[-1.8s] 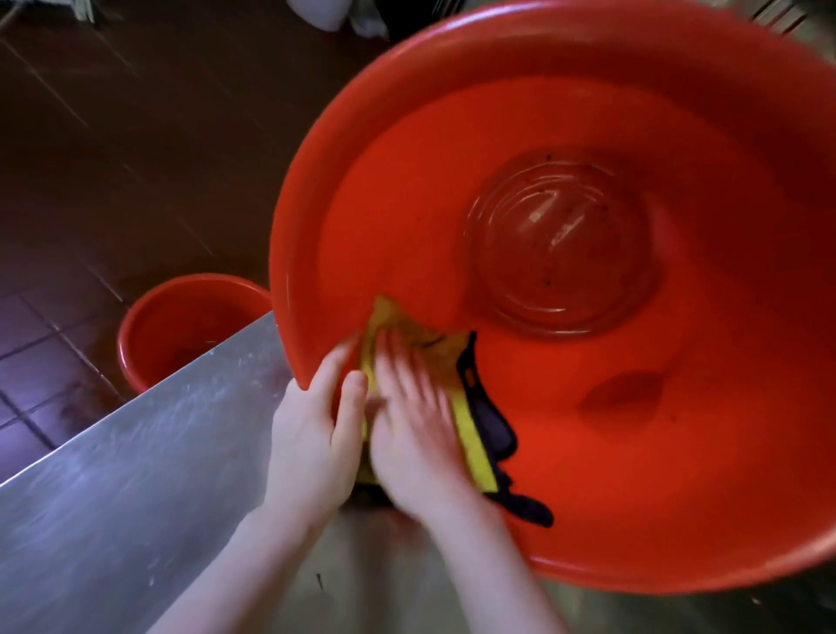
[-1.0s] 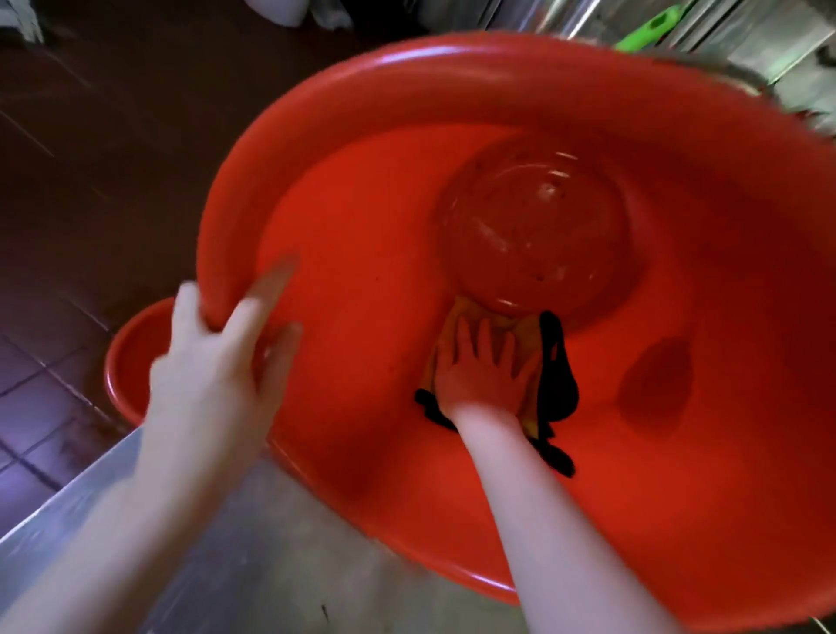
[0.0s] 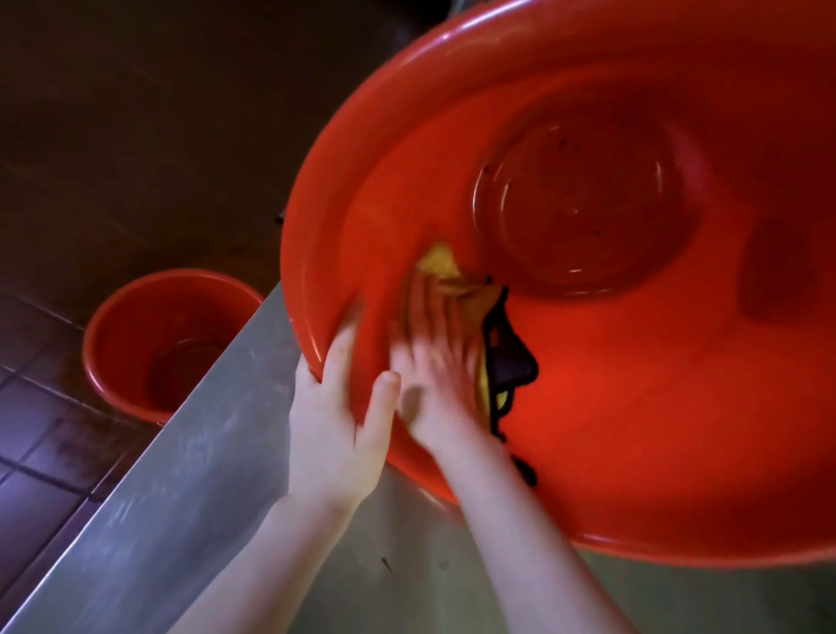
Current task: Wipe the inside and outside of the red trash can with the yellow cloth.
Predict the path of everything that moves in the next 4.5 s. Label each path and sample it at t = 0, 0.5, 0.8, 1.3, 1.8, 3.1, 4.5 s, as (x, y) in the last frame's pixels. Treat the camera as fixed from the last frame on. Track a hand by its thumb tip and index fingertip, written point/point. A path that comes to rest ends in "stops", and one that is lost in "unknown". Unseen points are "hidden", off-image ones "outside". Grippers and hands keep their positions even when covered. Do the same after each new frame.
red plastic bucket (trash can): (588, 275) (584, 295) (601, 270) (652, 308) (617, 273) (630, 309) outside
yellow cloth with black trim: (468, 350) (506, 294) (455, 382) (479, 390) (492, 396) (484, 426) (716, 252)
left hand: (382, 367)/(357, 303) (389, 371)/(370, 309) (388, 367)/(364, 303) (421, 268)/(432, 199) (397, 373)/(398, 323) (415, 350)/(404, 321) (780, 85)/outside
right hand: (395, 327)/(420, 278) (460, 270)/(488, 246) (410, 385)/(402, 326) (440, 398)/(436, 329) (436, 384)/(449, 333) (430, 442)/(436, 373) (739, 236)/(789, 159)

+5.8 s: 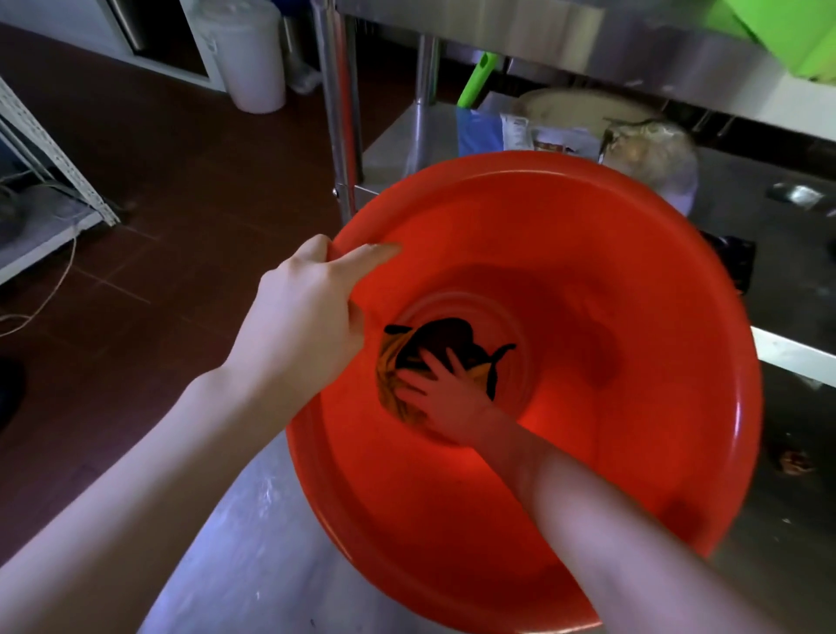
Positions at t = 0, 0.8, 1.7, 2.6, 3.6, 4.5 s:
red plastic bucket (trash can): (522, 386) (522, 381) (515, 369) (533, 375) (533, 401) (611, 454)
yellow cloth with black trim: (435, 369) (473, 319) (442, 339) (448, 354) (425, 431) (471, 438)
left hand: (339, 300)/(397, 234) (327, 310)/(379, 248) (324, 308)/(366, 241) (330, 325)/(372, 257) (341, 363)/(371, 286) (405, 442)/(437, 360)
right hand: (421, 415)/(396, 388) (437, 334)/(433, 300) (409, 368)/(390, 352) (410, 388)/(396, 374) (407, 424)/(405, 401) (453, 447)/(437, 432)

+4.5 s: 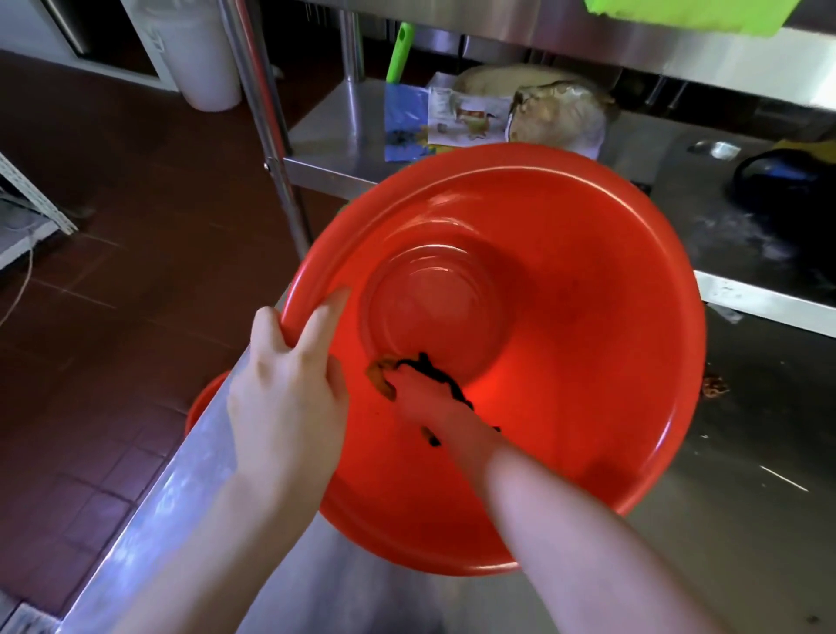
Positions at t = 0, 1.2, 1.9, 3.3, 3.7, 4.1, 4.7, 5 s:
red plastic bucket (trash can): (494, 356) (489, 350) (479, 342) (363, 352) (296, 396) (154, 398) (187, 447) (201, 451)
yellow cloth with black trim: (415, 387) (429, 344) (414, 342) (579, 478) (597, 615) (220, 397) (410, 414) (200, 384)
left hand: (315, 362)/(337, 288) (317, 369)/(339, 284) (296, 357)/(317, 273) (272, 327)/(254, 287) (288, 488)/(280, 426) (122, 359)/(138, 364) (36, 338)/(55, 278) (31, 359)/(37, 300)
right hand: (398, 395)/(385, 385) (418, 368)/(381, 353) (396, 372)/(363, 350) (615, 471)/(650, 371) (638, 595)/(716, 517) (194, 377)/(236, 273) (384, 351)/(408, 346) (99, 355)/(140, 312)

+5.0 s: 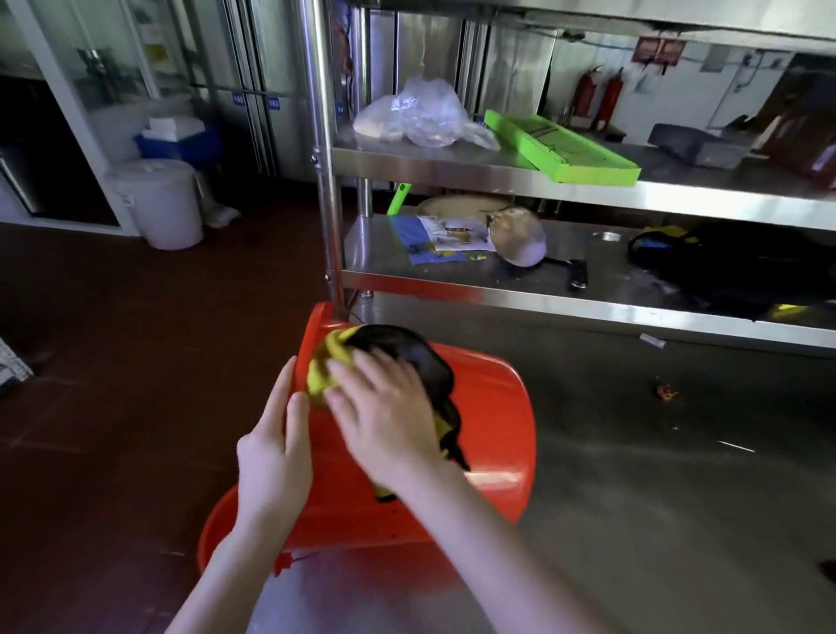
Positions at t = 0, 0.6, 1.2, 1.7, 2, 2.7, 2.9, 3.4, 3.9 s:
red plastic bucket (trash can): (405, 438) (397, 445) (421, 431) (430, 439) (439, 431) (443, 442) (439, 441) (421, 432) (419, 431)
yellow cloth with black trim: (389, 399) (401, 379) (515, 413) (413, 424) (513, 403) (524, 405) (497, 382) (527, 404) (395, 422)
left hand: (295, 393)/(295, 356) (291, 460)/(292, 406) (348, 376)/(334, 333) (363, 336)/(324, 323) (374, 337)/(337, 320) (355, 398)/(335, 355) (348, 422)/(329, 370) (316, 440)/(316, 388) (317, 387)/(292, 341)
right hand: (336, 385)/(337, 362) (355, 349)/(359, 338) (492, 379)/(501, 367) (360, 409)/(361, 375) (491, 366)/(498, 353) (500, 357)/(499, 351) (462, 336)/(462, 336) (515, 347)/(522, 347) (342, 411)/(347, 383)

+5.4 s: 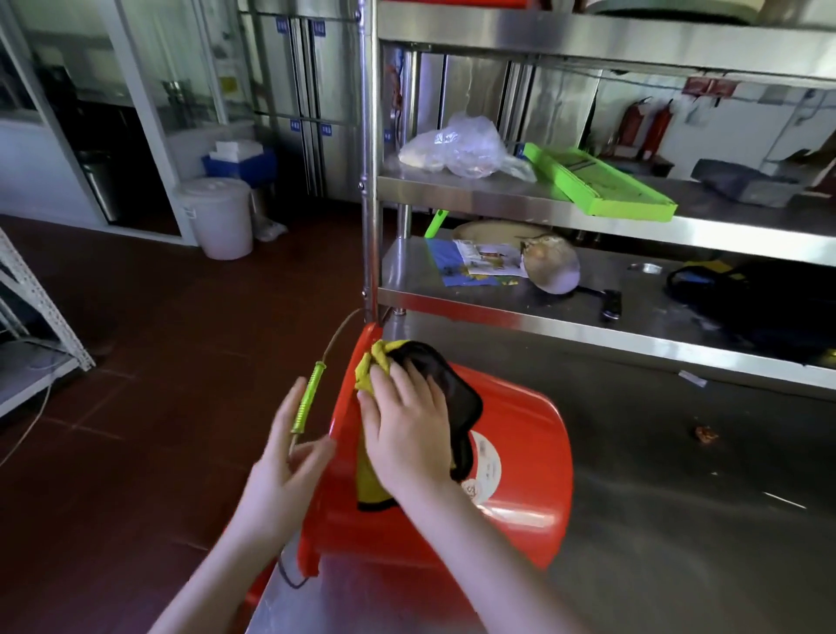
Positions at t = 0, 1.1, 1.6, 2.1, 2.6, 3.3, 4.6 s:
red plastic bucket (trash can): (438, 460) (444, 429) (443, 430) (433, 419) (444, 422) (450, 432) (444, 440)
yellow cloth with black trim: (411, 418) (421, 421) (423, 385) (473, 420) (412, 398) (425, 423) (438, 389)
left hand: (333, 440)/(301, 377) (351, 394)/(359, 350) (353, 434)/(349, 382) (365, 361)/(350, 332) (361, 385)/(350, 358) (371, 345)/(360, 325) (336, 440)/(340, 398)
right hand: (366, 391)/(375, 372) (394, 412)/(397, 385) (380, 357)/(384, 344) (447, 411)/(458, 377) (373, 383)/(378, 356) (376, 418)/(379, 381) (400, 357)/(404, 342)

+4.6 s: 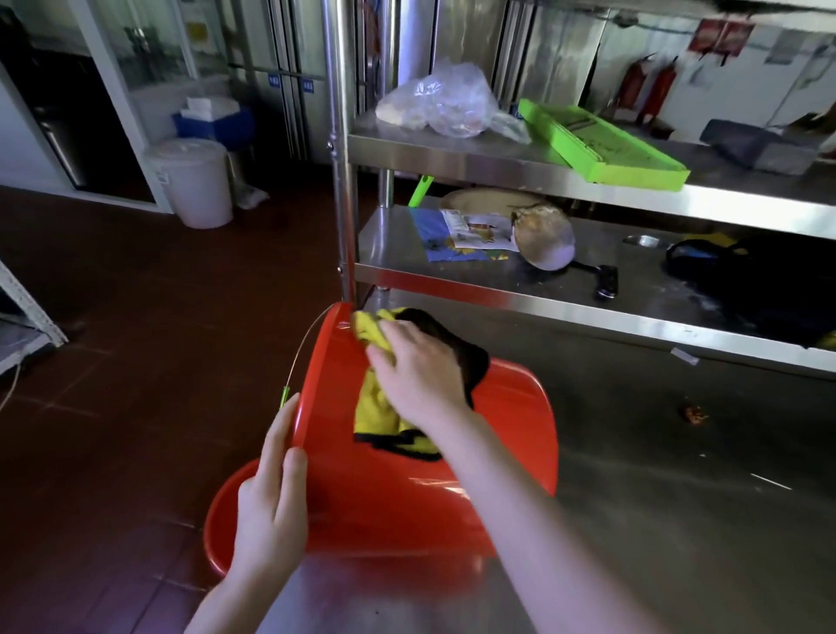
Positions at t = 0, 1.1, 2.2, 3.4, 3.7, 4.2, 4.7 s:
red plastic bucket (trash can): (418, 444) (437, 441) (406, 484) (427, 483) (451, 450) (441, 461) (446, 473)
yellow cloth with black trim: (415, 382) (437, 401) (486, 405) (413, 456) (536, 413) (408, 455) (417, 384)
left hand: (292, 449)/(299, 398) (325, 437)/(335, 389) (299, 365)/(290, 332) (337, 330)/(325, 312) (356, 437)/(344, 391) (357, 314)/(344, 291) (346, 341)/(345, 316)
right hand: (372, 347)/(379, 329) (411, 379)/(420, 352) (484, 353)/(487, 354) (369, 454)/(375, 401) (532, 363)/(539, 355) (364, 459)/(365, 401) (379, 354)/(381, 332)

